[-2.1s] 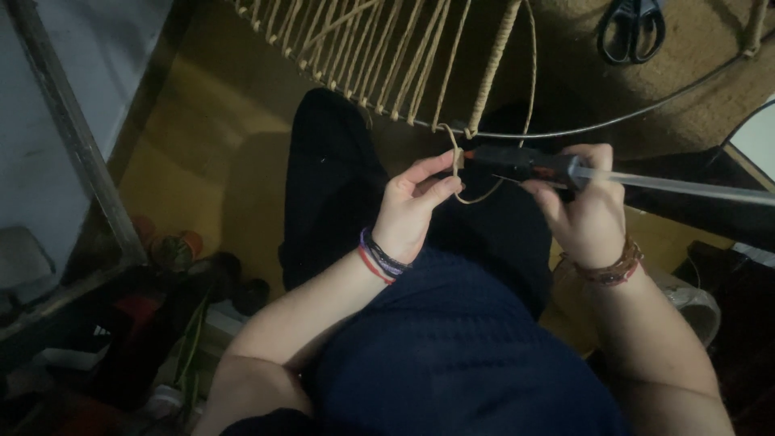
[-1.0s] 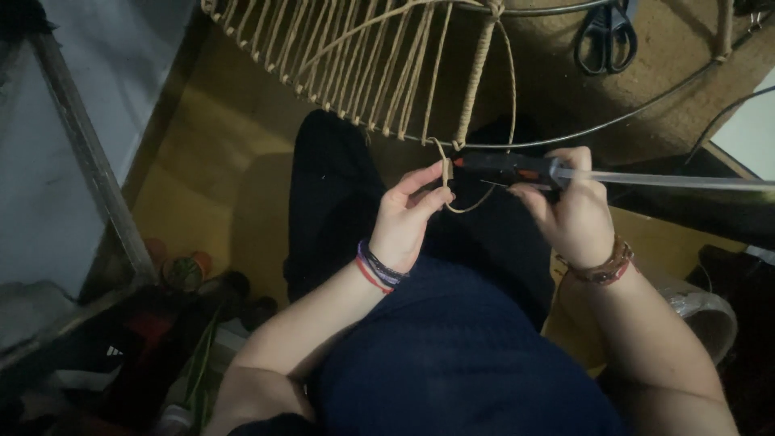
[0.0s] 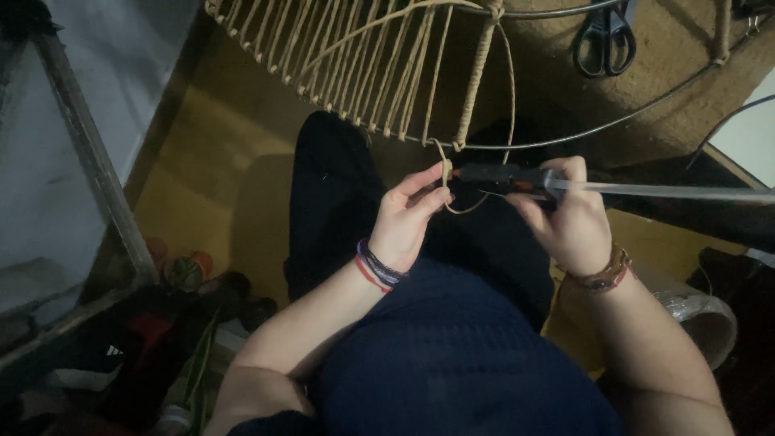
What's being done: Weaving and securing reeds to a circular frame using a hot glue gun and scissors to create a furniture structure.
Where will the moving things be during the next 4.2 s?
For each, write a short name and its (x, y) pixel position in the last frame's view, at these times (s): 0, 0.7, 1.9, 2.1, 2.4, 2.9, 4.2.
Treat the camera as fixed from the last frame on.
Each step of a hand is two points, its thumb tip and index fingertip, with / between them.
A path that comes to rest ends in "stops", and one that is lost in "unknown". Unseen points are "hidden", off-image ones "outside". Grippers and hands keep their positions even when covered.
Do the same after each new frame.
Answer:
black hot glue gun: (521, 179) outside outside stops
left hand: (451, 192)/(444, 166) (436, 190)/(434, 162) (440, 168)/(448, 163) (451, 165)/(461, 161) (456, 165)/(466, 168) (458, 160)/(461, 172) (455, 158)/(437, 192)
right hand: (515, 198)/(547, 172) outside (455, 207)/(459, 216) (456, 207)/(457, 219) (455, 205)/(457, 219) (456, 201)/(459, 214) (452, 207)/(457, 215)

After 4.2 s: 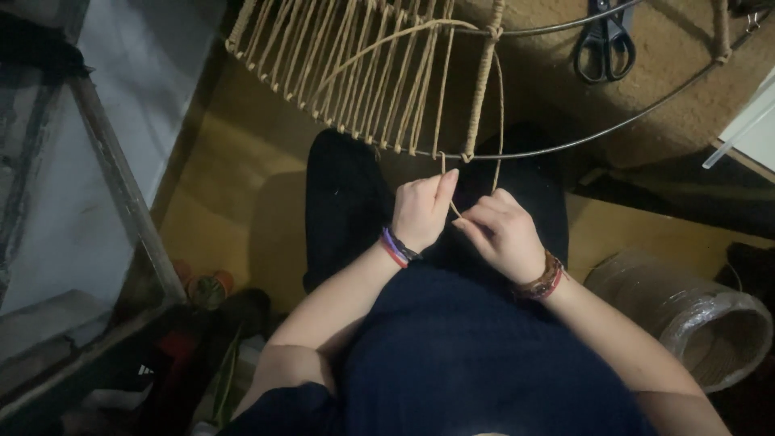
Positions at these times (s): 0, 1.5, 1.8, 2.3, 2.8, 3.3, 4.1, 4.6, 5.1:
long tan weaving cord: (455, 211) (415, 176) (419, 178) (434, 150) (418, 65) (446, 60) (423, 316) (402, 288) (390, 152)
left hand: (458, 172)/(443, 204) (412, 179)/(429, 210) (420, 185)/(434, 215) (432, 151)/(432, 148) (439, 104)/(436, 87) (447, 104)/(446, 76) (420, 216)/(406, 221) outside outside
right hand: (457, 219)/(464, 226) (430, 154)/(430, 145) (427, 155)/(426, 144) (452, 150)/(438, 144) (477, 124)/(488, 101) (479, 33)/(472, 26) (468, 284)/(438, 265) (491, 261)/(451, 256) (474, 36)/(477, 27)

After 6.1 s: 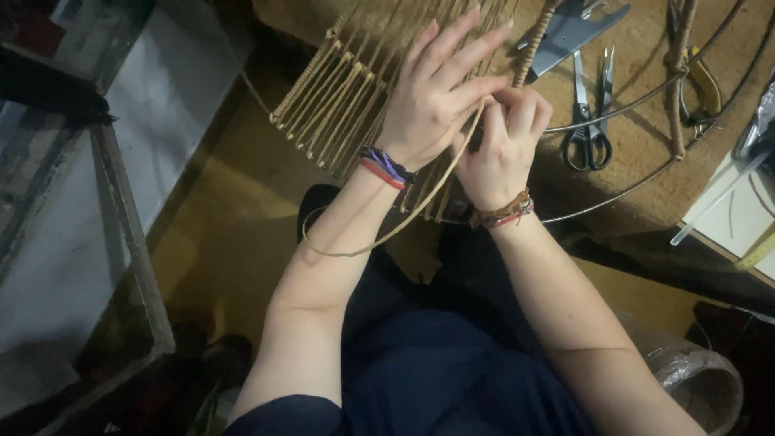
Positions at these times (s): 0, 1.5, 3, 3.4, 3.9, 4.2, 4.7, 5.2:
long tan weaving cord: (418, 211) (471, 187) (529, 62) (467, 183) (451, 199) (444, 231) (456, 247) (453, 245)
left hand: (492, 86)/(506, 79) (492, 182)/(501, 173) (518, 97)/(530, 136) (453, 181)/(456, 202) (478, 165)/(466, 176) (473, 144)/(484, 174) (464, 155)/(483, 179) (464, 151)/(478, 168)
right hand: (461, 114)/(482, 102) (464, 117)/(479, 118) outside/(568, 22) outside (466, 262)/(466, 244) (448, 274)/(461, 290) (454, 285)/(464, 289) (454, 277)/(457, 289)

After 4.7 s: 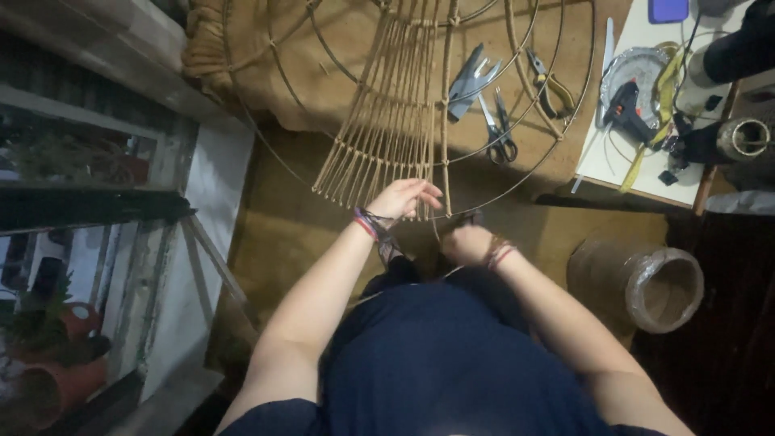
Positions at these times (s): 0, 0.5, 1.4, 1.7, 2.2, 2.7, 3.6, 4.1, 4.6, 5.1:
long tan weaving cord: (436, 230) (432, 230) (413, 197) (420, 224) (407, 232) (421, 171) (418, 225) (425, 227) (424, 227) (419, 224)
left hand: (425, 182)/(439, 191) (424, 182)/(434, 187) (415, 191)/(402, 189) (412, 170)/(430, 184) (418, 173)/(434, 185) (431, 208)/(411, 185) (411, 175)/(422, 192) (411, 177)/(425, 189) (413, 174)/(427, 192) (395, 170)/(412, 184)
right hand: (442, 250)/(448, 251) (438, 246)/(442, 252) (455, 114)/(444, 131) (435, 245)/(439, 250) (437, 247)/(446, 257) (414, 152)/(422, 148) (438, 245)/(442, 246) (445, 249)/(447, 251) (450, 251)/(452, 248) (452, 238)/(456, 243)

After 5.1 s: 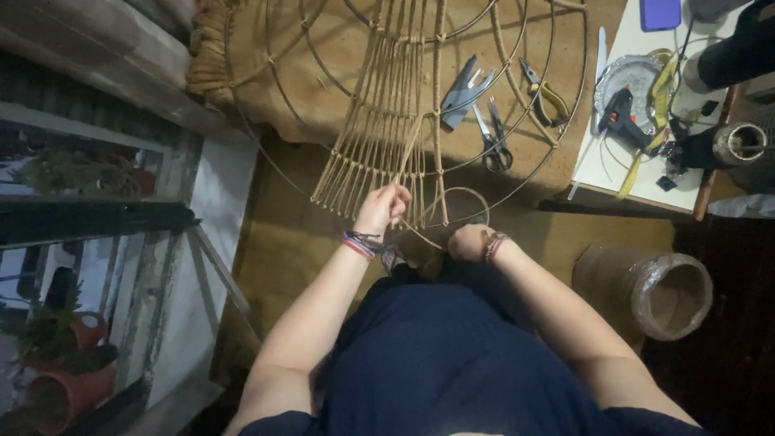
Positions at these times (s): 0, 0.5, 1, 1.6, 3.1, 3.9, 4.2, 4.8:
long tan weaving cord: (419, 235) (422, 235) (420, 235) (423, 236) (409, 165) (424, 36) (425, 19) (421, 23)
left hand: (394, 183)/(410, 196) (410, 189)/(421, 207) (409, 193)/(418, 205) (413, 190)/(420, 201) (432, 158)/(427, 159) (436, 45)/(425, 12) (442, 21)/(427, 14) (421, 28)/(421, 48)
right hand: (452, 249)/(456, 254) (451, 249)/(457, 250) (452, 244)/(461, 247) (453, 241)/(453, 235) (424, 97)/(419, 101) (406, 60)/(396, 58) (400, 32)/(390, 26) (463, 19)/(457, 20)

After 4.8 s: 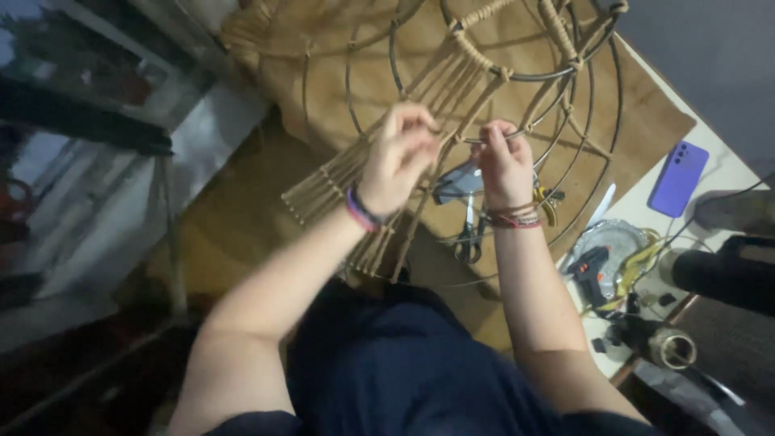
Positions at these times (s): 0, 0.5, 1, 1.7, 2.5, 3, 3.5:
long tan weaving cord: (442, 133) (418, 227) (410, 293) (399, 256) (424, 279) (391, 275) (388, 271)
left hand: (439, 138)/(433, 153) (411, 245)/(409, 259) (423, 247)/(427, 270) (405, 259)/(400, 249) (407, 250)/(402, 263) (407, 265)/(399, 260) (408, 269)/(401, 246)
right hand: (495, 130)/(490, 126) (480, 170)/(441, 179) (413, 322)/(416, 333) (416, 261)/(402, 246) (391, 293)/(393, 283) (407, 292)/(413, 281) (458, 264)/(429, 261)

